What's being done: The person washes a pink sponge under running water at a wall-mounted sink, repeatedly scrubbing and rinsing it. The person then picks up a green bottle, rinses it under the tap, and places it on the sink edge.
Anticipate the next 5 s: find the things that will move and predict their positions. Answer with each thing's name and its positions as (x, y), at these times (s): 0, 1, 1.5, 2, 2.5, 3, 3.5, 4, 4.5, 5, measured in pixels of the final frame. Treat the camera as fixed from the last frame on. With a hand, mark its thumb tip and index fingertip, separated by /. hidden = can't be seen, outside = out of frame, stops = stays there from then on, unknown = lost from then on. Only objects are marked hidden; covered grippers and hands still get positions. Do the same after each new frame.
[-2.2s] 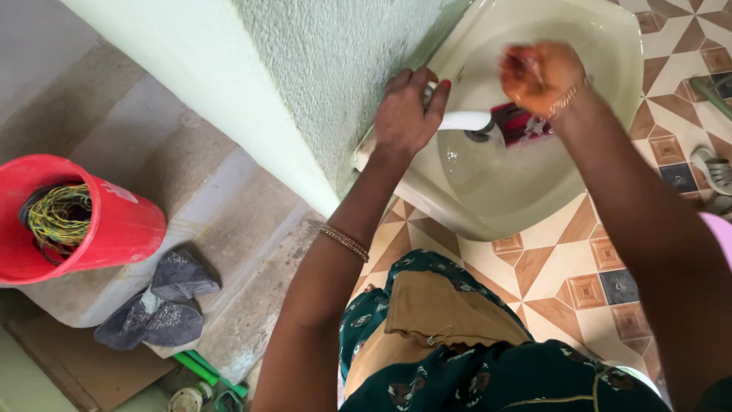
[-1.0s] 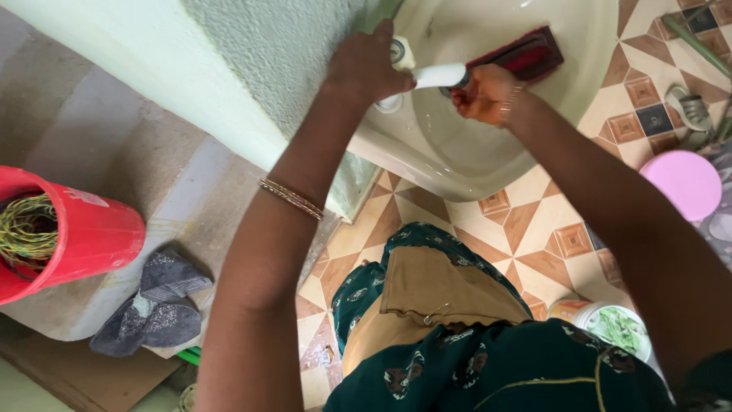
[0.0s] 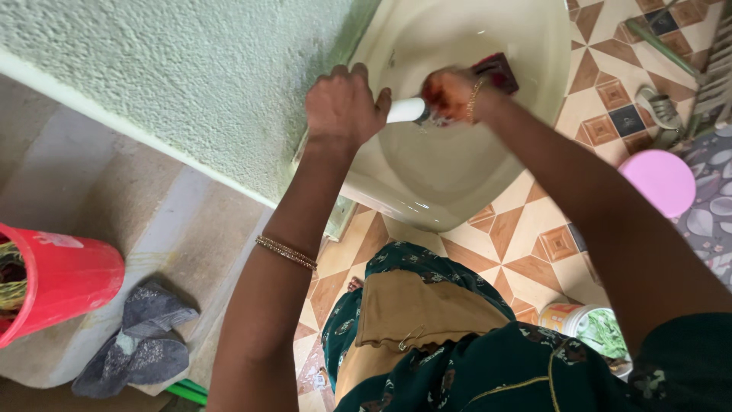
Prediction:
pink scrub sponge with dark handle: (494, 76) (428, 99) (427, 145) (474, 111) (441, 127) (419, 144) (421, 150) (421, 150) (453, 105) (481, 118)
left hand: (385, 93)/(359, 84) (383, 87)/(365, 95) (385, 84)/(366, 94) (384, 83)/(367, 93) (382, 79)/(365, 94) (383, 80)/(365, 93) (382, 79)/(366, 93) (382, 80)/(363, 94) (372, 91)/(352, 79) (367, 88)/(350, 87)
right hand: (429, 89)/(424, 93) (448, 106)/(435, 108) (450, 122)/(440, 133) (486, 84)/(483, 97) (438, 104)/(441, 110) (424, 130)/(431, 112) (405, 127)/(402, 133) (414, 121)/(425, 104) (459, 92)/(450, 75) (475, 102)/(473, 92)

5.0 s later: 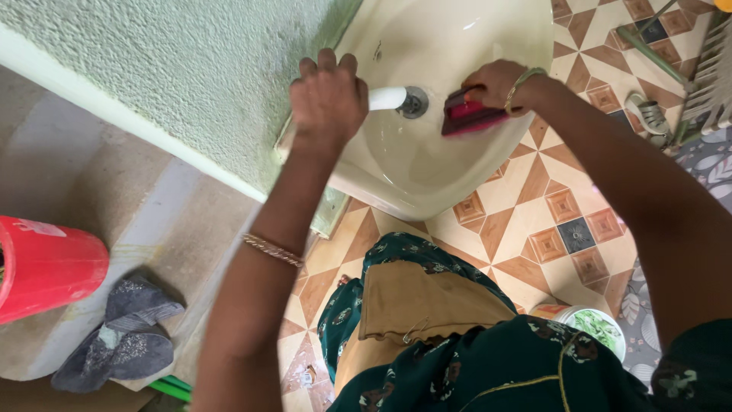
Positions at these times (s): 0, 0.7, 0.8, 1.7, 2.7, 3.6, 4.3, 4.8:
pink scrub sponge with dark handle: (472, 112) (501, 49) (494, 45) (488, 66) (456, 71) (457, 74) (472, 72) outside
white plastic tap with knob: (381, 98) (380, 106) (379, 106) (373, 112) (372, 111) (368, 113) (373, 116) (378, 112)
left hand: (360, 78)/(343, 76) (352, 95)/(364, 81) (354, 89)/(358, 76) (346, 94)/(349, 88) (345, 93)/(347, 85) (343, 94)/(343, 86) (345, 93)/(346, 84) (347, 92)/(351, 84)
right hand: (468, 98)/(466, 88) (501, 87)/(487, 76) (494, 86)/(478, 76) (505, 34)/(500, 35) (457, 62)/(450, 39) (461, 71)/(446, 51) (462, 66)/(457, 45) (508, 8)/(482, 15)

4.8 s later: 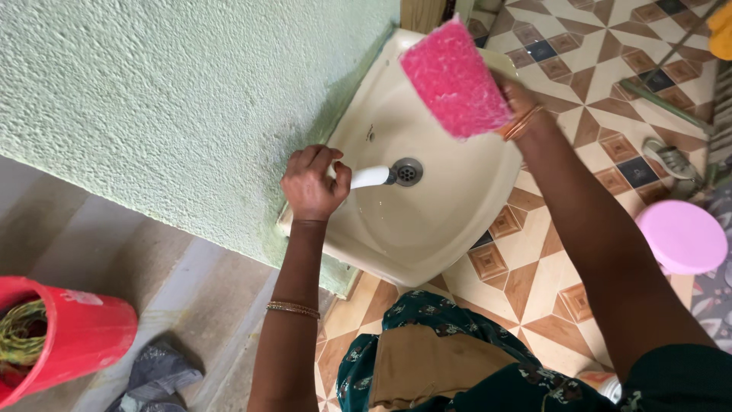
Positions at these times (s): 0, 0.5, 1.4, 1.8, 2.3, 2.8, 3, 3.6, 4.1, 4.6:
pink scrub sponge with dark handle: (454, 80) (414, 145) (403, 201) (407, 214) (407, 214) (407, 214) (407, 214) (407, 214) (407, 214) (428, 196)
white plastic tap with knob: (361, 176) (368, 173) (369, 174) (372, 175) (375, 179) (380, 176) (375, 179) (375, 181) (357, 173) (356, 165)
left hand: (334, 161)/(337, 155) (343, 160)/(346, 157) (353, 170)/(355, 162) (358, 175)/(356, 166) (351, 160)/(340, 163) (350, 168)/(338, 167) (352, 176)/(352, 171) (353, 177)/(351, 174) (326, 144)/(337, 144) (341, 144)/(325, 139)
right hand: (468, 83)/(448, 89) (433, 139)/(429, 124) (435, 188)/(427, 171) (422, 185)/(425, 180) (392, 167)/(391, 178) (389, 173)/(392, 185) (401, 162)/(401, 172) (411, 119)/(405, 122) (394, 108)/(390, 113) (433, 181)/(431, 162)

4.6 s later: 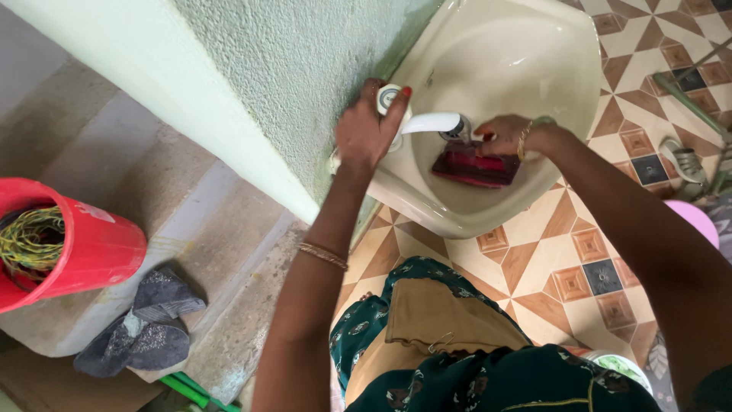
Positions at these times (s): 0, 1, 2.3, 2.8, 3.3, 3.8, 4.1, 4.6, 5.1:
pink scrub sponge with dark handle: (475, 165) (525, 117) (499, 140) (526, 128) (618, 187) (583, 396) outside outside outside
white plastic tap with knob: (412, 118) (439, 127) (445, 133) (447, 133) (438, 114) hidden hidden hidden hidden
left hand: (406, 91)/(383, 85) (423, 126)/(393, 104) (429, 128)/(423, 116) (437, 122)/(419, 116) (429, 109)/(419, 90) (581, 241)/(585, 214) (602, 307)/(602, 279) (636, 361)/(639, 347) outside
right hand: (477, 151)/(476, 132) (526, 155)/(517, 146) (484, 136)/(488, 123) (532, 114)/(541, 105) (607, 194)/(637, 188) (596, 407)/(592, 407) outside outside outside

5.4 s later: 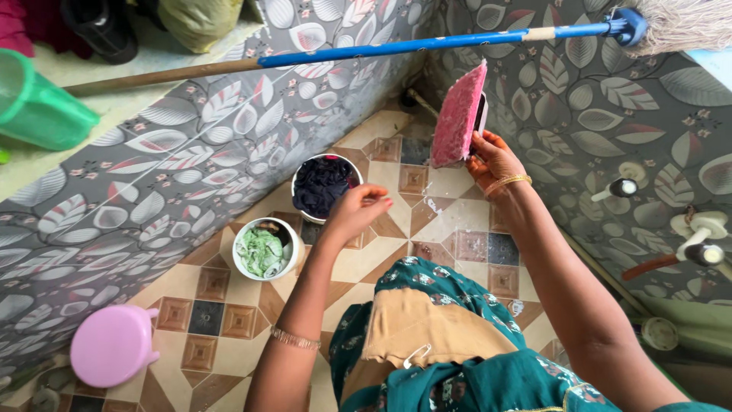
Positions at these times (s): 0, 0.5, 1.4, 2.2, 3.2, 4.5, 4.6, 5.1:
pink scrub sponge with dark handle: (460, 116) (447, 120) (452, 113) (524, 49) (461, 30) hidden hidden hidden
left hand: (389, 203)/(384, 193) (431, 176)/(429, 171) (442, 144)/(435, 142) (422, 157)/(422, 151) (347, 168)/(352, 161) outside outside outside
right hand: (478, 135)/(479, 131) (454, 147)/(453, 137) (453, 137)/(452, 131) (547, 62)/(548, 50) (388, 91)/(374, 88) (184, 405)/outside outside outside

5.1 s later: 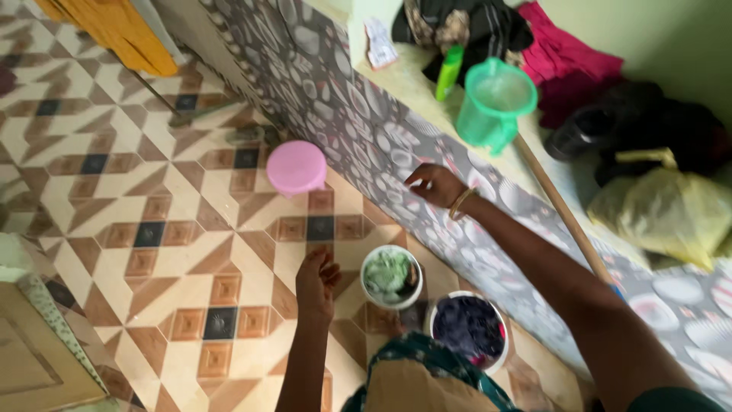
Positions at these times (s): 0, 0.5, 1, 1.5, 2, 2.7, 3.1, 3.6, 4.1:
green shampoo bottle: (448, 72) (448, 72) (429, 126) (302, 374) outside outside outside outside outside
left hand: (322, 257)/(325, 253) (292, 283)/(296, 279) (337, 242)/(333, 233) (405, 253)/(364, 207) (395, 358)/(407, 337) outside/(416, 373) outside outside unknown
right hand: (414, 190)/(407, 184) (488, 108)/(485, 70) (456, 133)/(461, 119) (386, 239)/(378, 217) (420, 301)/(402, 286) (442, 354)/(411, 349) outside outside outside

